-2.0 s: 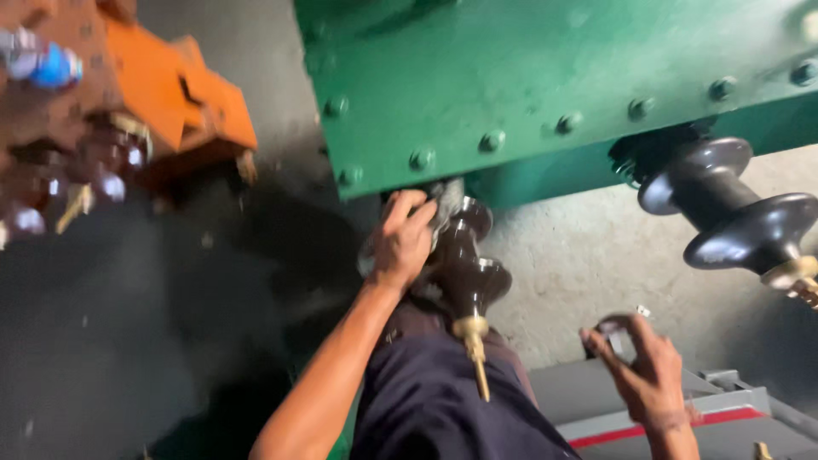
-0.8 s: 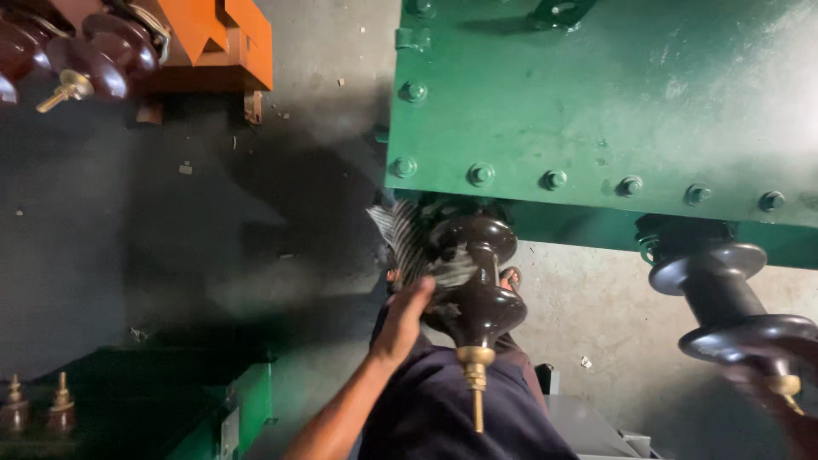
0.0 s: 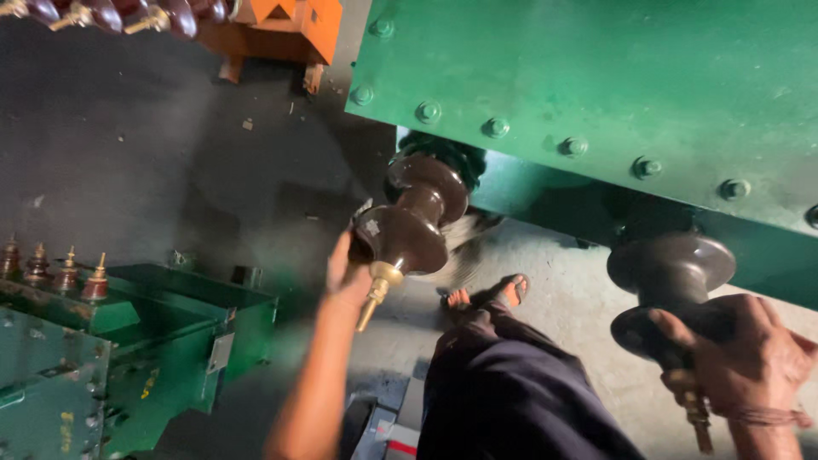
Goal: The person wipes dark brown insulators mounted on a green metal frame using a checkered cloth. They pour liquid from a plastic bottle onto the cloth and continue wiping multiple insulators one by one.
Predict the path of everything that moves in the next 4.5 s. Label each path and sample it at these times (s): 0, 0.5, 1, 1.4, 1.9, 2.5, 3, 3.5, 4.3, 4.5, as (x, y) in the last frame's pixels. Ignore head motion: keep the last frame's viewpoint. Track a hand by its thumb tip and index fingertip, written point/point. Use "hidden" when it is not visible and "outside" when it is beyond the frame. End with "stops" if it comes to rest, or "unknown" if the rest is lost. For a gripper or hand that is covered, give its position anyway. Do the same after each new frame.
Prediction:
checkered cloth: (463, 233) (315, 201) (476, 234) (478, 236) (530, 315) (458, 236) (427, 172) (596, 274) (617, 295) (576, 248)
left hand: (361, 226)/(374, 217) (414, 209)/(409, 214) (408, 244)/(426, 228) (413, 263)/(427, 257) (636, 337)/(624, 336) (399, 223)/(385, 203) (417, 191)/(410, 157) (538, 279)/(565, 247) (550, 247)/(564, 237) (496, 227)/(507, 217)
right hand: (656, 326)/(713, 320) (658, 318)/(707, 328) (670, 328)/(713, 329) (664, 319)/(707, 316) (709, 318)/(754, 304) (728, 328)/(758, 337) (694, 336)/(716, 336) (758, 375)/(793, 343) (733, 236)/(729, 210) (706, 259)/(721, 227)

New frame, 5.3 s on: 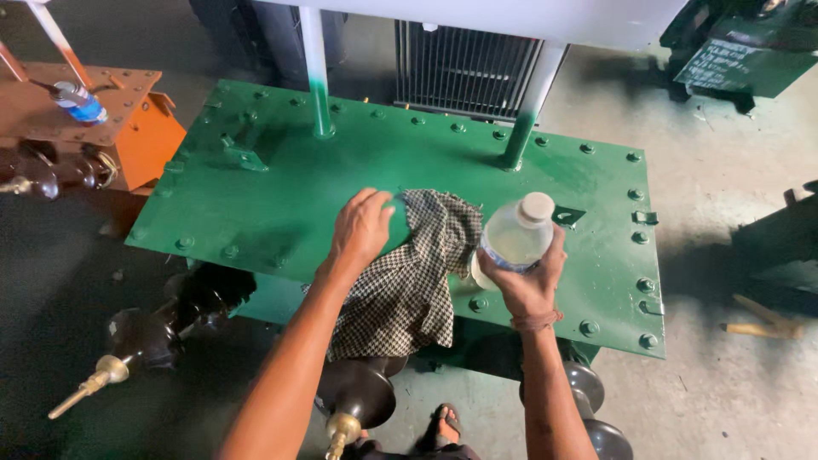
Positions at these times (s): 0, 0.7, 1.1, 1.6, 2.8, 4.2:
checkered cloth: (406, 281) (406, 281) (406, 281) (420, 287) (249, 326) (299, 308)
clear plastic bottle with blue label: (514, 240) (517, 278) (600, 292) (589, 298) (400, 272) (386, 239)
white bottle cap: (537, 207) (542, 221) (521, 229) (508, 234) stops
left hand: (394, 204)/(390, 191) (555, 244)/(562, 207) (542, 237)/(541, 222) (442, 218)/(430, 212) (289, 279)/(285, 234) (292, 257)/(300, 230)
right hand: (480, 251)/(531, 216) (489, 306)/(534, 251) (559, 288)/(623, 269) (547, 303)/(608, 269) (376, 310)/(368, 241) (386, 283)/(378, 218)

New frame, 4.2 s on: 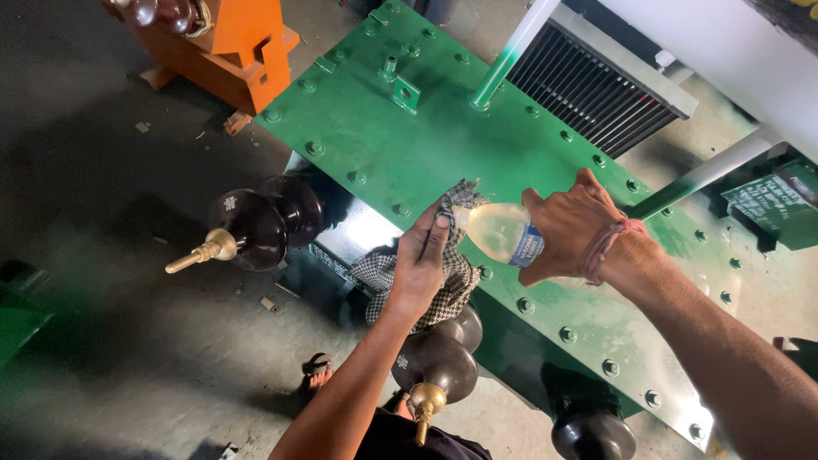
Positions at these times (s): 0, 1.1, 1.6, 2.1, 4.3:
checkered cloth: (435, 271) (537, 316) (537, 316) (537, 316) (342, 330)
clear plastic bottle with blue label: (524, 240) (704, 431) (698, 456) (670, 402) (649, 257)
white bottle cap: (609, 281) (609, 281) (591, 271) (620, 277) hidden
left hand: (445, 219)/(454, 195) (601, 308)/(600, 297) (586, 286)/(592, 266) (623, 284)/(621, 271) (371, 340)/(341, 311)
right hand: (536, 288)/(545, 222) (663, 433)/(697, 402) outside/(706, 426) (642, 410)/(695, 382) unknown

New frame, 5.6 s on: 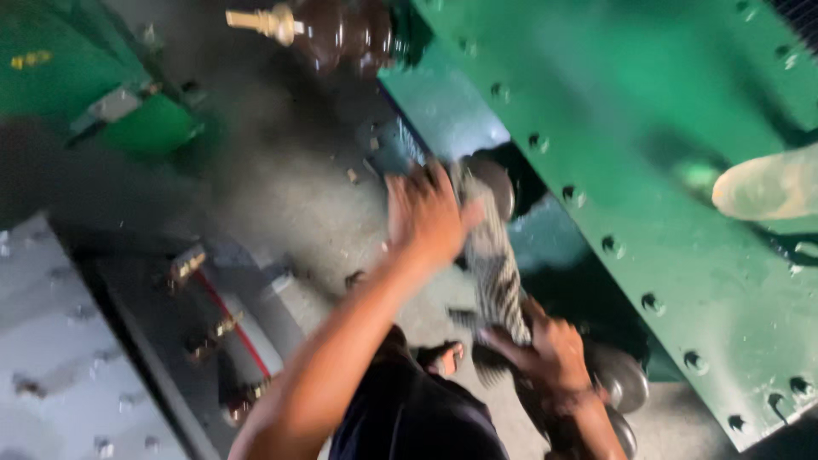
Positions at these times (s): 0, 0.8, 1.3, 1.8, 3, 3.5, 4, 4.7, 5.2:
checkered cloth: (492, 268) (491, 291) (492, 262) (465, 286) hidden hidden (458, 256) (459, 298) (424, 198)
left hand: (485, 216)/(435, 166) (479, 210)/(433, 167) (453, 195)/(421, 163) (446, 242)/(441, 156) unknown
right hand: (492, 335)/(526, 305) (494, 330)/(514, 280) (498, 321)/(520, 281) (469, 335)/(490, 295) (517, 318)/(520, 303) unknown

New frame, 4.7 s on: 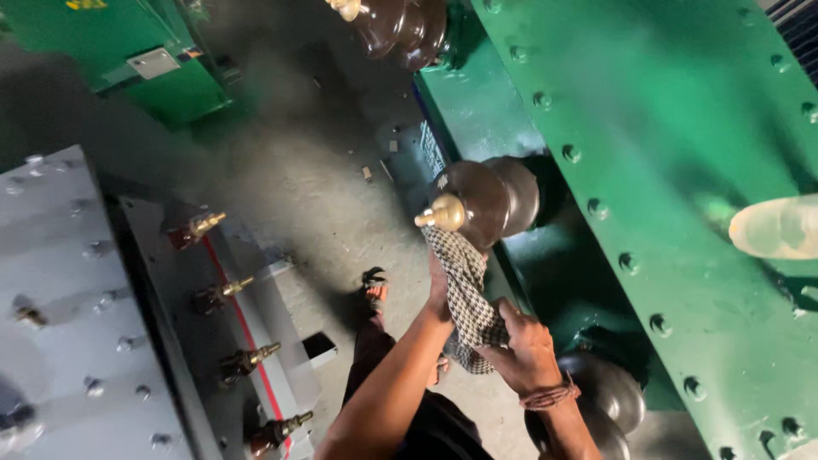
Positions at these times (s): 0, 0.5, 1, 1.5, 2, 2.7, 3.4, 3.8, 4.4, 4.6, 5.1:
checkered cloth: (467, 296) (444, 189) (442, 273) (460, 258) (458, 264) (430, 251) (487, 180) (511, 185) (420, 278) (497, 299) (504, 226)
left hand: (450, 229)/(459, 215) (452, 204)/(455, 174) (441, 219)/(443, 204) (481, 248)/(476, 190) (480, 235)/(465, 193) (424, 213)/(415, 197) (491, 196)/(481, 158) (507, 225)/(539, 204) (412, 209)/(418, 201) (438, 239)/(461, 238) (494, 233)/(500, 188)

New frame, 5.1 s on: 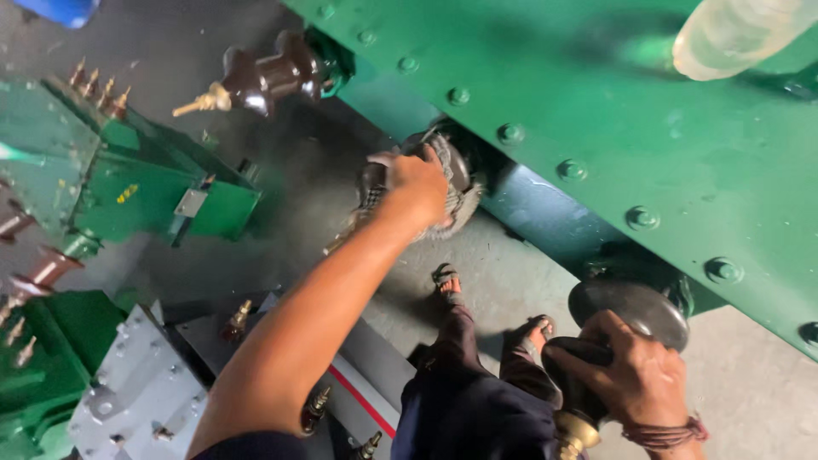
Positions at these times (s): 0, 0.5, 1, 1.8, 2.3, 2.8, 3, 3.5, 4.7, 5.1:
checkered cloth: (447, 192) (469, 239) (428, 222) (425, 251) (507, 248) (460, 229) (457, 211) (488, 218) (466, 208) (462, 301)
left hand: (440, 204)/(423, 159) (446, 205)/(449, 174) (436, 206)/(431, 163) (433, 228)/(420, 207) (481, 235)/(497, 214) (391, 246)/(368, 201) (388, 241)/(378, 203) (396, 249)/(401, 219) (399, 273)/(396, 239) (459, 334)/(446, 303)
right hand: (550, 349)/(591, 342) (545, 366)/(579, 348) (543, 364)/(592, 365) (556, 373)/(601, 374) (562, 348)/(596, 306) (468, 263)/(463, 199) (442, 240)/(413, 197) (486, 264)/(454, 239) (450, 232)/(436, 197) (473, 322)/(483, 303)

